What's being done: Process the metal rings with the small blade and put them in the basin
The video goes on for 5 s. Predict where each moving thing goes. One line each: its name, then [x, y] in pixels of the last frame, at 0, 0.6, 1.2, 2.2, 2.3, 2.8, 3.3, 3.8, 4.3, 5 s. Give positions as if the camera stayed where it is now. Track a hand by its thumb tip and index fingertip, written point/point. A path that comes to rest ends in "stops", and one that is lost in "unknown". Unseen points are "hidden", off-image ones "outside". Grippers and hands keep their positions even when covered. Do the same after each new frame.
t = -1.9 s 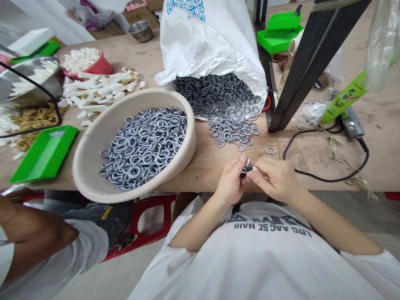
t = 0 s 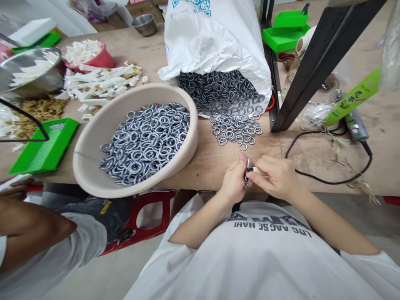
small blade with pale handle: [254, 170] [242, 147] [262, 151] [254, 141] [252, 142] [269, 148] [266, 151] [251, 162] [244, 138] [246, 139]
handful of metal rings: [247, 178] [221, 172] [246, 169] [230, 173] [224, 169] [253, 168] [247, 170] [242, 170] [219, 170] [229, 171]
metal ring: [243, 147] [246, 153] [250, 160] [237, 163] [229, 160] hidden hidden hidden hidden hidden
metal ring: hidden hidden hidden hidden hidden [260, 159] [250, 159] [246, 157] hidden hidden
left hand: [243, 151]/[248, 174] [218, 150]/[219, 168] [248, 153]/[250, 165] [235, 156]/[235, 166] [226, 154]/[229, 162] [256, 153]/[253, 160] [253, 151]/[251, 165] [247, 151]/[244, 164] [222, 155]/[221, 168] [231, 149]/[232, 153]
right hand: [248, 176]/[259, 179] [242, 151]/[244, 146] [250, 154]/[251, 155] [250, 145]/[253, 141] [250, 145]/[253, 141] [259, 149]/[261, 153] [257, 156]/[260, 161] [246, 166]/[259, 175] [241, 141]/[244, 135] [236, 143]/[240, 144]

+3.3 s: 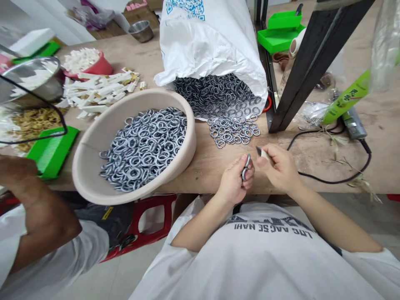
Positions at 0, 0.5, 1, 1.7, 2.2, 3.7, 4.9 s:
small blade with pale handle: [262, 153] [249, 164] [242, 140] [243, 141] [249, 154] [254, 149] [247, 139]
handful of metal rings: [244, 172] [239, 173] [217, 173] [227, 174] [235, 174] hidden [229, 176]
metal ring: hidden hidden hidden [234, 148] [237, 161] hidden hidden
metal ring: hidden hidden hidden hidden hidden [249, 161] [233, 164]
left hand: [250, 154]/[249, 167] [243, 154]/[242, 167] [219, 158]/[219, 171] [228, 151]/[230, 156] [236, 152]/[239, 168] [245, 155]/[247, 165] [234, 160]/[233, 171]
right hand: [254, 159]/[257, 163] [243, 169]/[257, 177] [239, 143]/[242, 137] [233, 146]/[237, 147] [245, 158]/[248, 163] [246, 152]/[251, 160] [242, 143]/[245, 141]

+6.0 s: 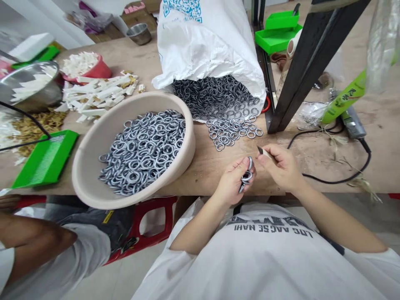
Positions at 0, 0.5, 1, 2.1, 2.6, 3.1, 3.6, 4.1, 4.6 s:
small blade with pale handle: [264, 153] [255, 160] [249, 131] [254, 158] [251, 168] [254, 139] [251, 140] [263, 155] [257, 162]
handful of metal rings: [246, 177] [243, 182] [221, 171] [241, 176] [242, 179] [190, 160] hidden hidden hidden
metal ring: [259, 133] [259, 133] hidden [245, 161] [247, 163] hidden hidden hidden hidden
metal ring: hidden hidden hidden hidden hidden hidden [245, 143] [249, 157] [249, 159]
left hand: [251, 157]/[252, 170] [251, 164]/[250, 178] [223, 159]/[227, 157] [245, 156]/[245, 168] [246, 158]/[244, 170] [191, 151]/[196, 157] unknown
right hand: [256, 160]/[258, 163] [254, 163]/[264, 170] [252, 134]/[256, 130] [253, 160]/[254, 166] [251, 174]/[257, 179] [250, 144]/[254, 146] [244, 143]/[248, 147] [253, 156]/[253, 159] [254, 168]/[258, 173]

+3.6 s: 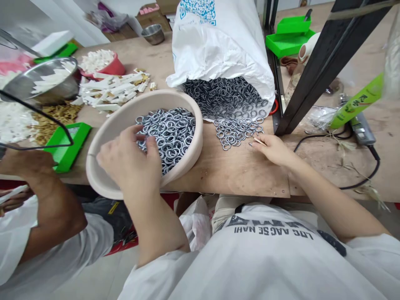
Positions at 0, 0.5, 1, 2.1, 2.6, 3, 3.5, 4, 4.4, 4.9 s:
small blade with pale handle: [258, 141] [272, 156] [265, 162] [259, 149] [263, 159] [259, 163] [256, 166] [259, 137] [261, 151] [266, 147]
handful of metal rings: hidden hidden hidden [244, 164] [247, 168] stops
metal ring: [252, 143] [258, 157] [258, 158] hidden hidden hidden hidden hidden hidden hidden
metal ring: hidden hidden hidden [244, 152] [252, 164] [252, 160] [252, 160] hidden hidden hidden
right hand: [252, 143]/[255, 147] [262, 156]/[262, 159] [263, 168]/[265, 173] [249, 147]/[248, 150] [254, 163]/[254, 157] [256, 168]/[260, 169] [254, 172]/[264, 177] [258, 140]/[262, 133] [253, 151]/[261, 161] [261, 153]/[264, 162]

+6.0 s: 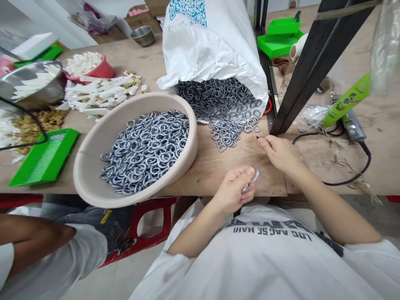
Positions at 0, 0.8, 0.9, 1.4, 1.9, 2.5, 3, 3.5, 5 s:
small blade with pale handle: [259, 139] [258, 144] [259, 147] [262, 148] [258, 155] [251, 166] [254, 133] [254, 146] [247, 132]
handful of metal rings: [248, 185] [242, 163] [246, 168] [247, 172] [243, 172] [244, 174] [239, 172] [233, 170] [235, 173]
metal ring: hidden [249, 153] [250, 153] [249, 157] [244, 160] [246, 159] [242, 162] hidden hidden
metal ring: hidden [257, 128] [257, 128] [257, 128] [257, 128] [257, 128] [252, 140] [248, 153] [237, 161]
left hand: [253, 165]/[248, 180] [241, 150]/[247, 155] [247, 150]/[251, 153] [248, 151]/[249, 163] [245, 151]/[246, 166] [246, 150]/[246, 168] [241, 156]/[245, 168] [236, 151]/[238, 155] [238, 155]/[243, 161]
right hand: [257, 140]/[262, 149] [252, 149]/[254, 157] [253, 150]/[258, 160] [250, 152]/[257, 152] [251, 160]/[253, 161] [249, 171]/[258, 174] [252, 137]/[257, 131] [249, 148]/[253, 156] [243, 135]/[247, 130]

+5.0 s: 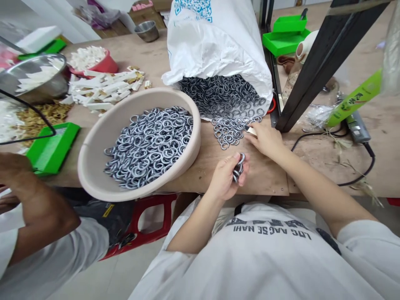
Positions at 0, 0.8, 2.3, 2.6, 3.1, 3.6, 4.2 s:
small blade with pale handle: [251, 131] [264, 147] [248, 127] [252, 136] [256, 146] [258, 145] [251, 127]
handful of metal rings: [238, 171] [249, 169] [235, 168] [234, 166] [244, 169] [248, 176] [228, 169]
metal ring: hidden hidden hidden [245, 147] [247, 156] [253, 166] hidden
left hand: [242, 153]/[247, 160] [252, 152]/[254, 164] [238, 154]/[243, 154] [234, 148]/[240, 158] [248, 151]/[248, 164] [252, 156]/[252, 172] [230, 152]/[234, 159]
right hand: [247, 134]/[251, 129] [252, 153]/[254, 152] [249, 129]/[251, 127] [243, 138]/[246, 146] [249, 153]/[250, 153] [257, 150]/[262, 159] [255, 126]/[257, 125]

